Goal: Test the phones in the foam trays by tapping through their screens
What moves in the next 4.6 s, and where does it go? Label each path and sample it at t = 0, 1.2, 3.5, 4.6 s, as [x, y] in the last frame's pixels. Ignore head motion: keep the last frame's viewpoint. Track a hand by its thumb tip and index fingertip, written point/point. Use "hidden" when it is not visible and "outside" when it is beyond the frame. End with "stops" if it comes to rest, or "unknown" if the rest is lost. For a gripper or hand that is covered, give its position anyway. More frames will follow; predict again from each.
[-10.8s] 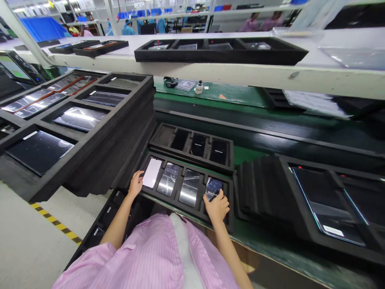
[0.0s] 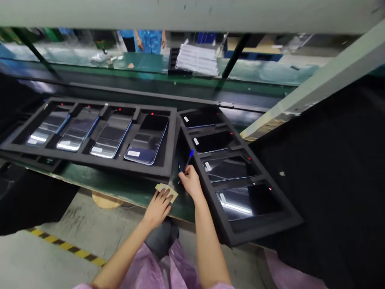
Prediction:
blue-capped ballpoint pen: [187, 165] [179, 198] [186, 201] [191, 214]
yellow sticker backing sheet: [167, 192] [167, 201] stops
left hand: [170, 205]/[174, 195] [162, 219]/[167, 205] [161, 217]/[168, 204] [162, 211]/[166, 206]
right hand: [178, 170]/[181, 170] [163, 192]/[167, 200] [165, 194]/[172, 201] [173, 193]/[171, 196]

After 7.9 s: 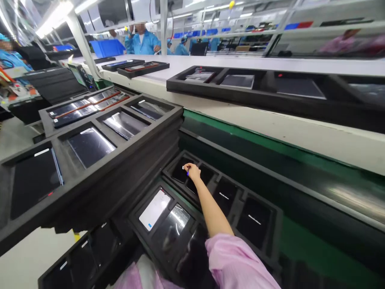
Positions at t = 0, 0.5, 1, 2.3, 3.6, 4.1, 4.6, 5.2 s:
blue-capped ballpoint pen: [188, 172] [186, 169] [195, 208] [172, 280] [187, 286] [190, 240] stops
right hand: [185, 167]/[184, 168] [185, 167]/[189, 167] [190, 189]/[188, 194] [169, 247]/[165, 247] [194, 261]/[192, 256] [191, 237]/[203, 247] [190, 239]/[201, 247] [189, 241]/[202, 250]

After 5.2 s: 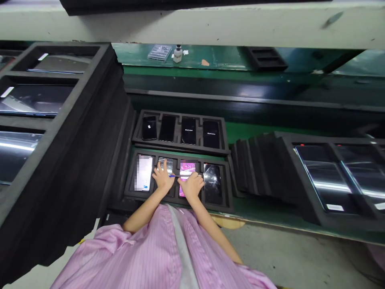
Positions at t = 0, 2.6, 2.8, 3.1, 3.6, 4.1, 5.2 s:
blue-capped ballpoint pen: [180, 177] hidden [173, 188] [191, 198] [186, 207] [181, 205] [183, 205]

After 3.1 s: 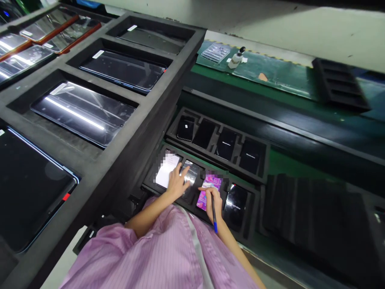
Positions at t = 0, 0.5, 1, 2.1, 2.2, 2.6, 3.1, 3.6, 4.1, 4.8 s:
blue-capped ballpoint pen: [214, 213] [203, 218] [198, 215] [200, 215] [200, 215] [202, 217] [203, 218] [228, 221] [269, 192] [269, 168]
left hand: [187, 181]/[187, 168] [155, 178]/[156, 167] [153, 180]/[157, 174] [158, 190]/[165, 183] [158, 190]/[164, 184] [158, 190]/[165, 185] [158, 190]/[165, 183] [158, 189]/[164, 182] [158, 187]/[163, 180] [156, 188]/[161, 179]
right hand: [207, 191]/[203, 196] [194, 196]/[188, 198] [188, 193]/[183, 196] [191, 194]/[187, 194] [192, 194]/[187, 195] [194, 195]/[188, 196] [195, 196]/[189, 197] [223, 200]/[215, 204] [262, 195]/[261, 198] [275, 160]/[280, 158]

